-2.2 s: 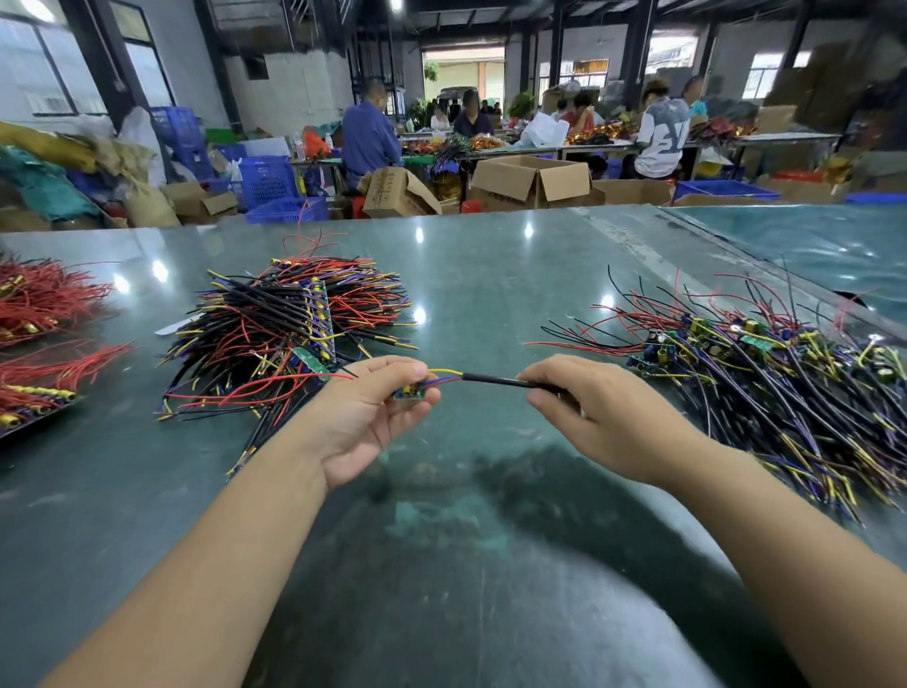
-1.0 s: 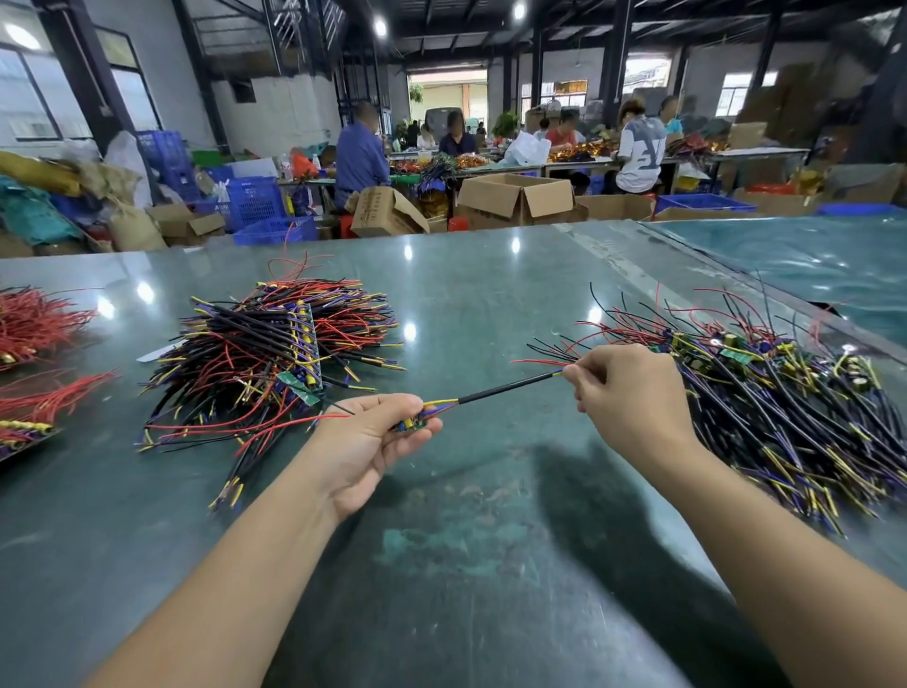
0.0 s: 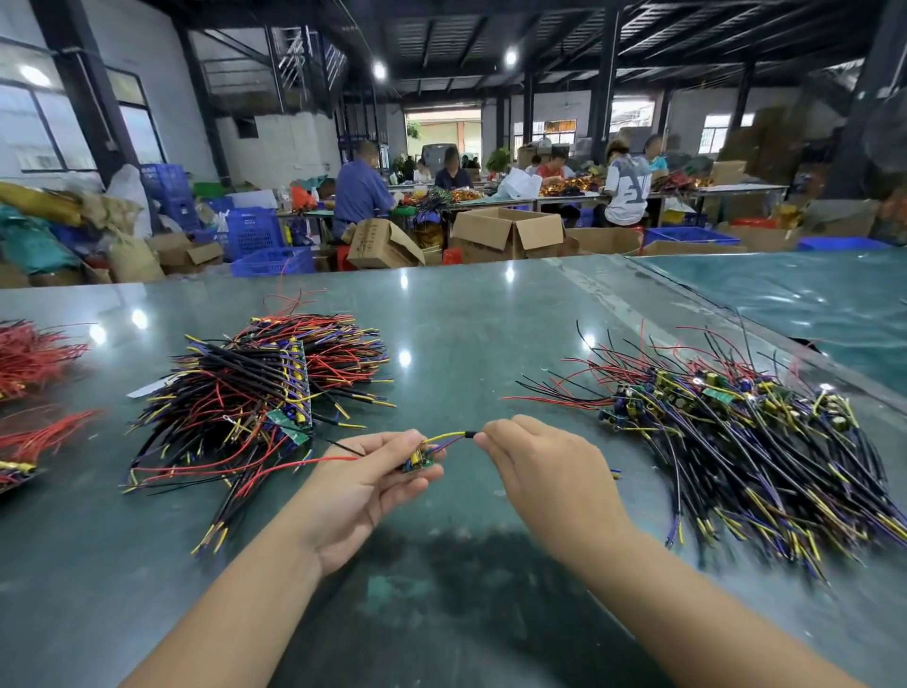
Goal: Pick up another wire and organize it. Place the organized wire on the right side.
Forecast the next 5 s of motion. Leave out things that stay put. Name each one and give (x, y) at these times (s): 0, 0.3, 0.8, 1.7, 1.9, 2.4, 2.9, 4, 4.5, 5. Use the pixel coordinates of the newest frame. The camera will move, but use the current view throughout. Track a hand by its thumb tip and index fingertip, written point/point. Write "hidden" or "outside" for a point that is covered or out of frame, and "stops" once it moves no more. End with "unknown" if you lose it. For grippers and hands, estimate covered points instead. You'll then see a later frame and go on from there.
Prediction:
black-sleeved wire with small circuit board: (431, 448) (419, 442) (528, 327) hidden hidden hidden hidden hidden hidden hidden
black-sleeved wire with small circuit board: hidden hidden hidden hidden hidden hidden (398, 484) (482, 435) (469, 438) (463, 441)
black-sleeved wire with small circuit board: hidden hidden hidden hidden hidden hidden (395, 474) (452, 441) (442, 445) (432, 454)
black-sleeved wire with small circuit board: hidden hidden hidden hidden hidden hidden (397, 456) (440, 435) (429, 442) (422, 446)
left hand: (419, 442)/(431, 451) (383, 404)/(426, 419) (357, 389)/(410, 399) (315, 439)/(317, 418) (326, 454)/(316, 418) (307, 446)/(317, 410) (362, 425)/(389, 401) (430, 426)/(452, 436) (449, 463)/(450, 437) (438, 455)/(445, 436)
right hand: (473, 438)/(491, 452) (477, 428)/(491, 438) (595, 357)/(589, 374) (526, 454)/(513, 446) (521, 451)/(506, 446) (488, 464)/(483, 467) (478, 444)/(457, 483) (483, 421)/(495, 395) (465, 446)/(458, 445) (462, 445)/(459, 438)

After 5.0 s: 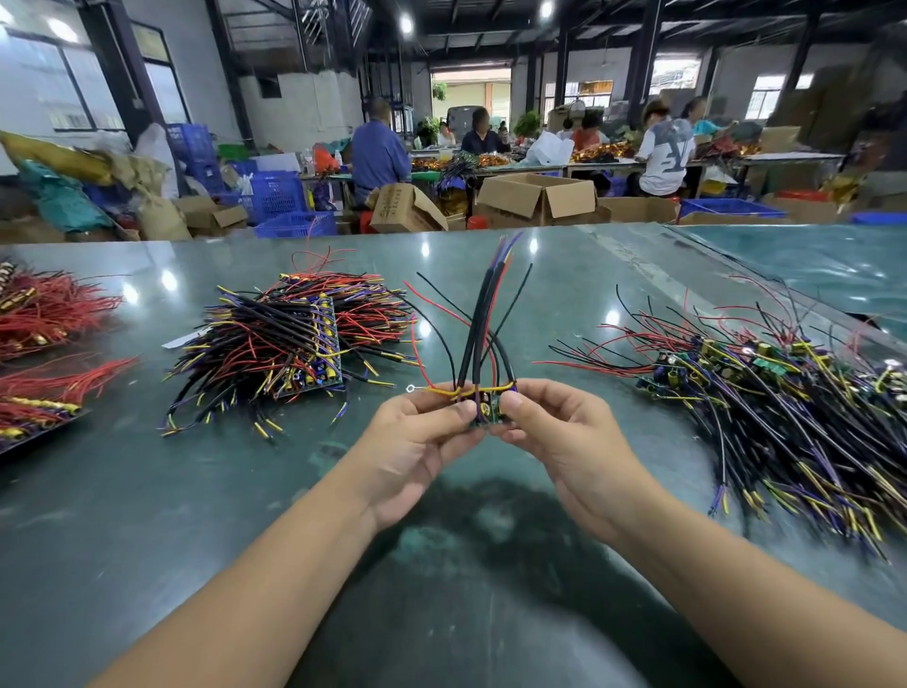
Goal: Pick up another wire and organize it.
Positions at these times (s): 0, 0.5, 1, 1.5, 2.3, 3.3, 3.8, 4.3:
black-sleeved wire with small circuit board: (499, 397) (536, 376) (496, 414) (484, 419) (495, 434) (534, 376) (491, 374) (478, 390)
black-sleeved wire with small circuit board: (482, 397) (403, 383) (405, 377) stops
black-sleeved wire with small circuit board: (463, 396) (387, 381) (384, 386) (380, 393) (380, 393) hidden hidden hidden
left hand: (474, 410)/(480, 392) (399, 387)/(405, 389) (464, 387)/(472, 387) (472, 386)/(485, 413) (492, 432)/(501, 440) (399, 375)/(447, 392) (362, 315)/(399, 330) (458, 388)/(470, 382)
right hand: (498, 400)/(495, 394) (527, 377)/(534, 381) (491, 421)/(479, 412) (481, 410)/(469, 432) (496, 415)/(482, 403) (573, 378)/(592, 370) (530, 383)/(551, 376) (505, 396)/(526, 375)

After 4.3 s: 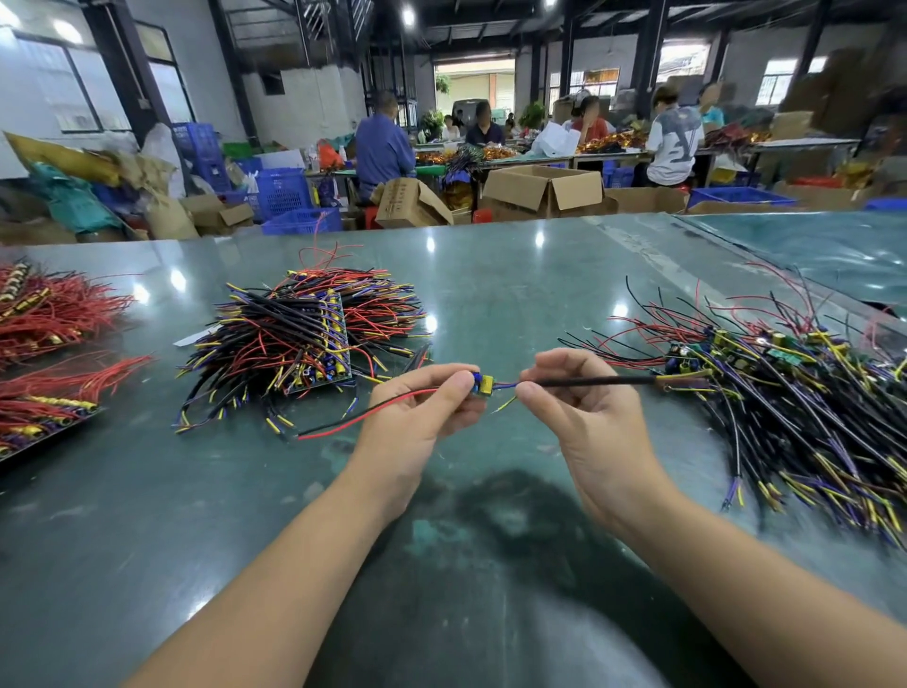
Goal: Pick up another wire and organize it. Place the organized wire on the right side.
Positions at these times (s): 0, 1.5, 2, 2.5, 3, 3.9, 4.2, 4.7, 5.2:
black-sleeved wire with small circuit board: (489, 383) (471, 382) (490, 388) (479, 405) (478, 403) hidden hidden hidden hidden
black-sleeved wire with small circuit board: (418, 360) (418, 360) (418, 360) (418, 360) (418, 360) (396, 398) (451, 397) (523, 400) (513, 407)
black-sleeved wire with small circuit board: hidden hidden hidden hidden hidden (387, 401) (438, 397) (500, 395) (482, 403)
left hand: (469, 381)/(481, 375) (462, 390)/(472, 374) (478, 395)/(493, 374) (475, 398)/(484, 386) (472, 376)/(488, 374) (409, 404)/(396, 381) (472, 411)/(456, 380) (507, 413)/(471, 380) (498, 422)/(497, 419)
right hand: (515, 388)/(537, 367) (635, 338)/(563, 349) (617, 372)/(585, 361) (483, 425)/(476, 392) (504, 413)/(492, 406) (557, 418)/(555, 405) (498, 416)/(490, 410) (511, 407)/(500, 402) (501, 418)/(495, 414)

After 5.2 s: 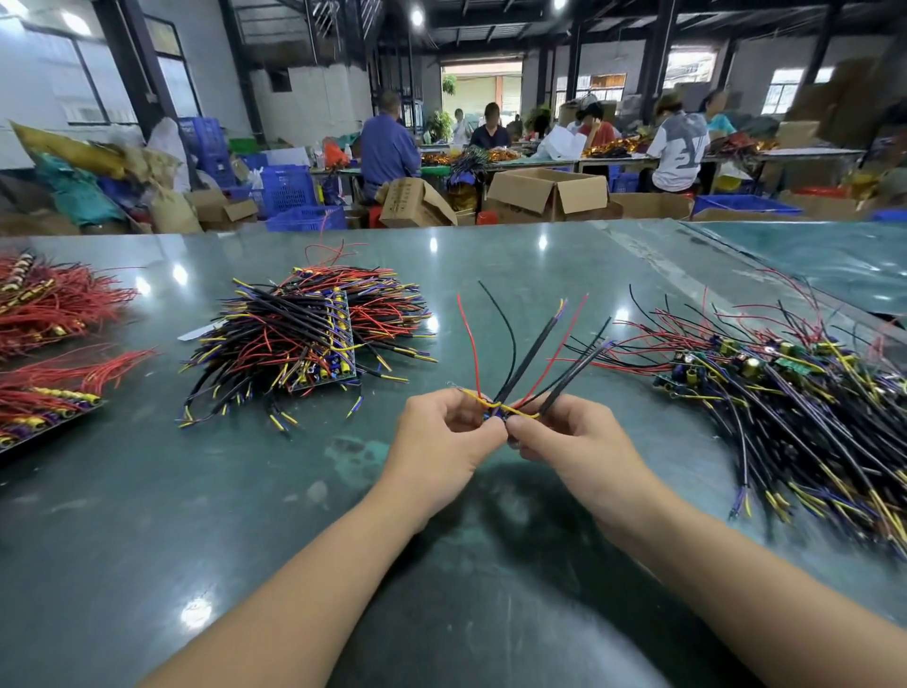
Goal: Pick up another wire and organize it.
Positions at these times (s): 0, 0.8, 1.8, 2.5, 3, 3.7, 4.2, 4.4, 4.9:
black-sleeved wire with small circuit board: (519, 410) (527, 416) (528, 409) (507, 434) (491, 376) (462, 395) (471, 403) (489, 386) (482, 394)
black-sleeved wire with small circuit board: (492, 406) (505, 408) (485, 398) (447, 363) stops
left hand: (503, 425)/(503, 421) (497, 425)/(507, 418) (495, 401)/(503, 397) (503, 427)/(512, 415) (447, 363)/(448, 366) (384, 340)/(388, 345) (348, 347)/(356, 351) (346, 320)/(377, 338) (468, 372)/(478, 373)
right hand: (507, 421)/(501, 417) (513, 425)/(502, 420) (528, 413)/(519, 405) (486, 448)/(468, 437) (526, 399)/(522, 397) (515, 421)/(510, 415) (525, 419)/(526, 415) (538, 403)/(540, 400) (522, 401)/(513, 404)

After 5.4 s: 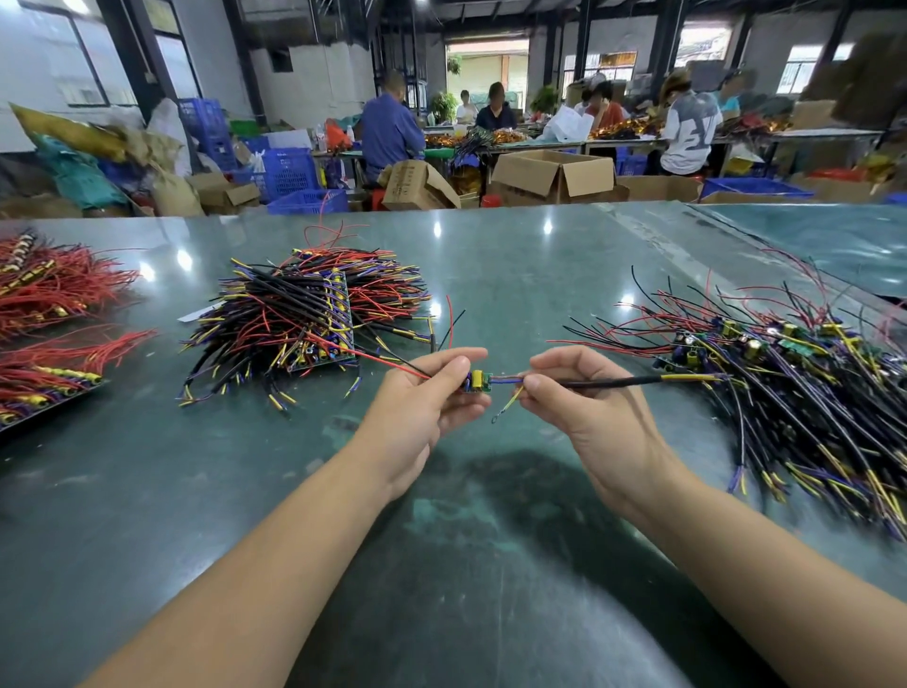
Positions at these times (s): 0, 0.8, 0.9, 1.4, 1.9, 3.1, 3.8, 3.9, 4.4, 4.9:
black-sleeved wire with small circuit board: (483, 380) (483, 389) (477, 382) (455, 364) (451, 361) (463, 373) (467, 365) (489, 356) hidden hidden
left hand: (466, 361)/(487, 354) (502, 395)/(490, 385) (492, 385)/(482, 377) (462, 367)/(462, 356) (462, 364)/(461, 353) (477, 377)/(478, 367) (475, 370)/(478, 346) (484, 356)/(477, 333) (402, 319)/(436, 312) (379, 349)/(383, 329)
right hand: (524, 380)/(531, 367) (523, 385)/(537, 375) (522, 379)/(533, 363) (581, 344)/(571, 347) (597, 327)/(585, 329) (638, 325)/(702, 303) (523, 377)/(557, 405) (557, 364)/(559, 373) (884, 351)/outside (549, 400)/(535, 379)

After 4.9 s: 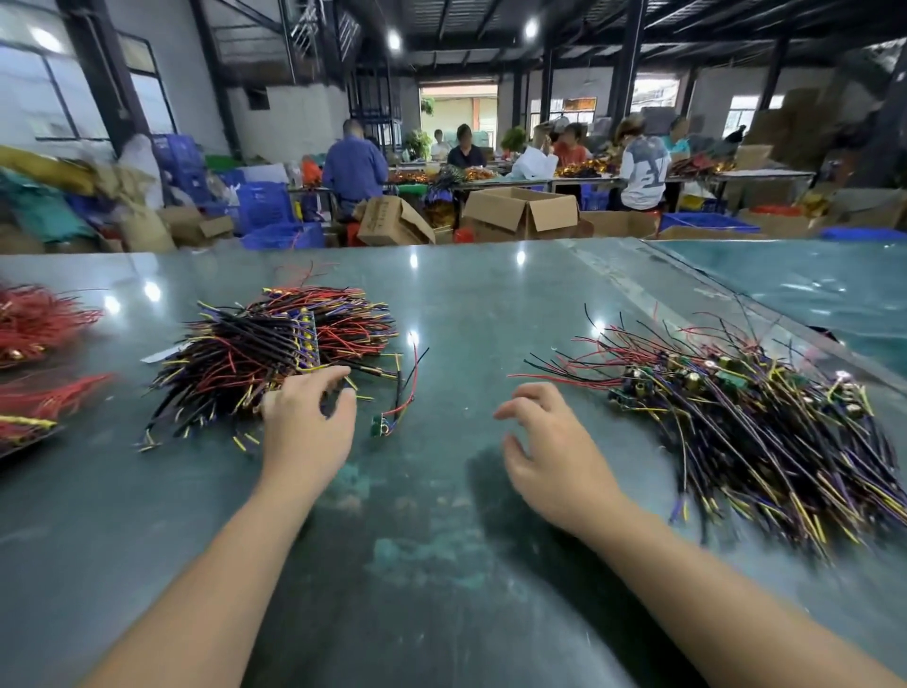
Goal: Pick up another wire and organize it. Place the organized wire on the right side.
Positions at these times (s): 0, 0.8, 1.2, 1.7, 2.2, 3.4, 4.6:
black-sleeved wire with small circuit board: (390, 416) (464, 433) (463, 438) (440, 410) (462, 427) (473, 420) (459, 431)
left hand: (346, 390)/(349, 371) (468, 443)/(459, 441) (461, 432)/(460, 409) (411, 395)/(413, 397) (433, 397)/(432, 406) (377, 364)/(366, 372) (344, 363)/(357, 372)
right hand: (508, 436)/(495, 416) (454, 435)/(461, 431) (455, 426)/(462, 416) (484, 426)/(483, 423) (468, 426)/(459, 435) (479, 423)/(468, 426) (467, 434)/(453, 437)

